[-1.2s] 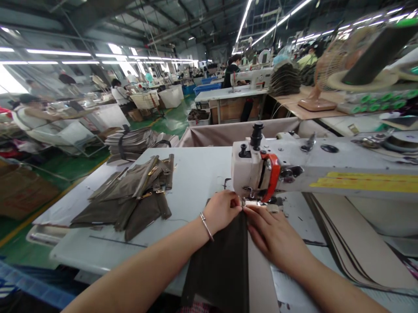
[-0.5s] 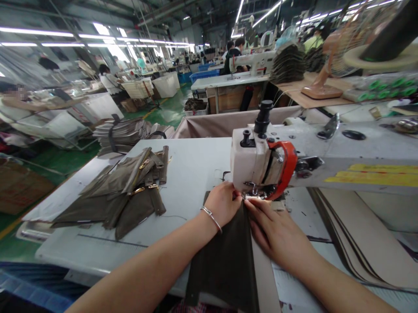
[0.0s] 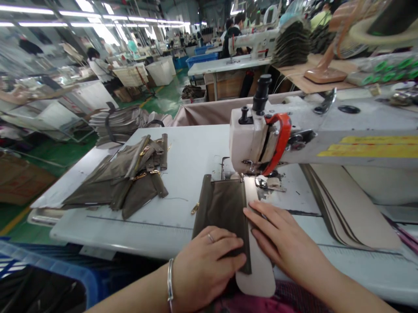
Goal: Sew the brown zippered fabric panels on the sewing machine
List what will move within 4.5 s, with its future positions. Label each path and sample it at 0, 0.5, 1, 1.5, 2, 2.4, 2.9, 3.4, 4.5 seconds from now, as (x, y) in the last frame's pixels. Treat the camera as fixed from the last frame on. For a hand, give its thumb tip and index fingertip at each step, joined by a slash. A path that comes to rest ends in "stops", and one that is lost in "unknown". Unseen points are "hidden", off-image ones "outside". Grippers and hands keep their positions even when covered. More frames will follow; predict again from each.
brown zippered fabric panel: (224, 217) (226, 226) (228, 231) (228, 225) (224, 209) (221, 199) (221, 181) (221, 170) (220, 156)
beige rounded strip: (257, 248) (260, 256) (260, 246) (256, 236) (253, 223) (249, 211) (249, 191) (249, 183) (245, 178)
left hand: (238, 270)/(248, 255) (243, 284)/(253, 274) (240, 205)/(244, 191) (239, 203)/(245, 190) (245, 249)/(249, 235) (241, 248)/(248, 244) (241, 225)/(248, 221) (240, 205)/(246, 201) (238, 186)/(243, 185)
right hand: (258, 229)/(245, 211) (258, 231)/(246, 212) (258, 231)/(247, 212) (257, 229)/(246, 209) (257, 229)/(246, 212) (257, 228)/(245, 211) (259, 228)/(246, 211) (256, 216)/(247, 201) (248, 199)/(246, 184)

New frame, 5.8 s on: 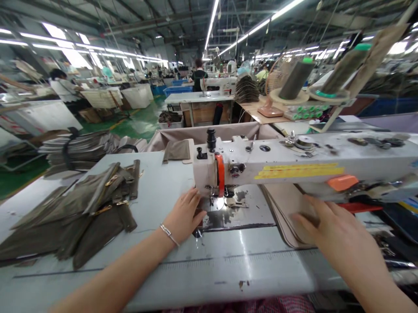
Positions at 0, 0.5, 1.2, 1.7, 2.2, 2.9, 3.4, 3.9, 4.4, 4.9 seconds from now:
brown zippered fabric panel: hidden hidden hidden (69, 206) (153, 258) (153, 274) (182, 262) (190, 258) (197, 255) (200, 256)
beige rounded strip: (293, 211) (220, 260) (213, 256) (214, 252) (215, 249) (217, 262) (218, 263) (221, 254) (223, 254) (224, 263)
left hand: (204, 210)/(205, 196) (215, 232)/(219, 216) (215, 230)/(218, 211) (119, 200)/(117, 186) (120, 232)/(138, 231) (174, 219)/(177, 218) (205, 208)/(209, 210) (211, 208)/(212, 208) (209, 203)/(211, 205) (214, 249)/(218, 235)
right hand: (299, 217)/(309, 200) (238, 273)/(231, 249) (234, 264)/(230, 243) unknown

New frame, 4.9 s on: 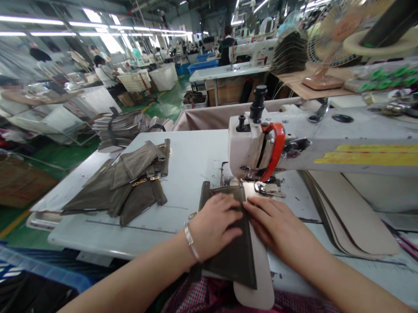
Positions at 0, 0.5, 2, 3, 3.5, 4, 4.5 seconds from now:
brown zippered fabric panel: (227, 237) (224, 227) (225, 234) (224, 219) (224, 205) (223, 201) (221, 189)
beige rounded strip: (259, 252) (260, 255) (256, 247) (253, 224) (253, 214) (252, 210) (250, 198)
left hand: (242, 233)/(247, 219) (238, 285)/(252, 277) (239, 209)/(243, 192) (244, 220)/(249, 200) (240, 248)/(248, 242) (241, 249)/(248, 243) (239, 231)/(247, 226)
right hand: (254, 220)/(245, 206) (258, 233)/(247, 215) (260, 233)/(246, 214) (263, 253)/(247, 233) (262, 248)/(252, 232) (267, 249)/(250, 235) (263, 238)/(249, 224)

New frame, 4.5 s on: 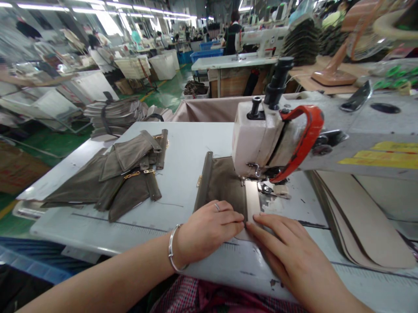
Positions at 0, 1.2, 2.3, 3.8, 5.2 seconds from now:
brown zippered fabric panel: (221, 187) (220, 170) (221, 157) hidden hidden
beige rounded strip: (253, 198) (251, 187) (249, 184) hidden hidden
beige rounded strip: (367, 219) (367, 219) (367, 219) hidden (249, 247)
pile of brown zippered panels: (118, 176) (118, 176) (118, 176) (134, 176) (131, 158)
left hand: (239, 234)/(247, 228) (240, 206)/(244, 202) (238, 189)/(242, 190) (149, 199)/(147, 174) (240, 216)/(247, 200)
right hand: (265, 242)/(249, 227) (254, 221)/(248, 201) (248, 209)/(245, 189) (259, 220)/(253, 206) unknown

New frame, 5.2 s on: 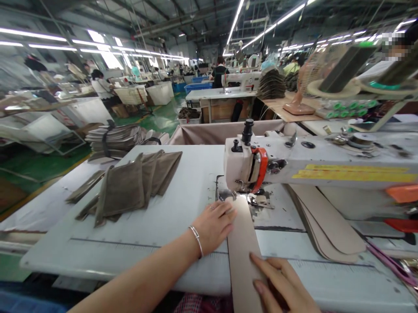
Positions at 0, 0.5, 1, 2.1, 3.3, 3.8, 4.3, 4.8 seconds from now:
brown zippered fabric panel: (123, 187) (123, 187) (123, 187) (112, 185) (217, 257) (220, 251) (222, 247) (221, 236)
beige rounded strip: (244, 256) (244, 253) (245, 254) (242, 234) (252, 260) (253, 260) (255, 262) (253, 268)
left hand: (234, 227)/(239, 212) (234, 223)/(239, 208) (234, 221)/(239, 206) (122, 205)/(125, 205) (232, 204)/(231, 204) (230, 201)/(230, 202) (230, 198)/(229, 200) (236, 295)/(246, 282)

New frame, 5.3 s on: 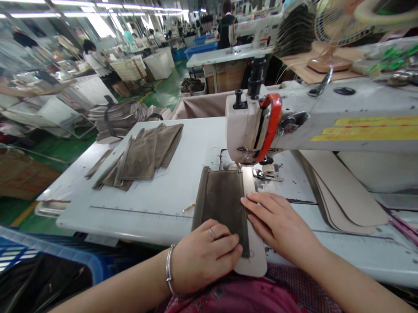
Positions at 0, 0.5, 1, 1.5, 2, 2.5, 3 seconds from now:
brown zippered fabric panel: (223, 207) (222, 219) (223, 217) (220, 213) (219, 195) (220, 180) (217, 165)
beige rounded strip: (255, 233) (253, 232) (252, 227) (251, 223) (248, 208) (248, 189) (247, 178)
left hand: (233, 261)/(244, 254) (240, 197)/(243, 180) (240, 194)/(243, 180) (239, 208)/(243, 192) (237, 238)/(243, 235) (237, 220)/(244, 216) (237, 198)/(242, 197)
right hand: (253, 217)/(243, 203) (254, 218)/(243, 202) (254, 217)/(243, 200) (255, 216)/(243, 200) (255, 217)/(243, 202) (257, 215)/(244, 201) (253, 205)/(243, 192)

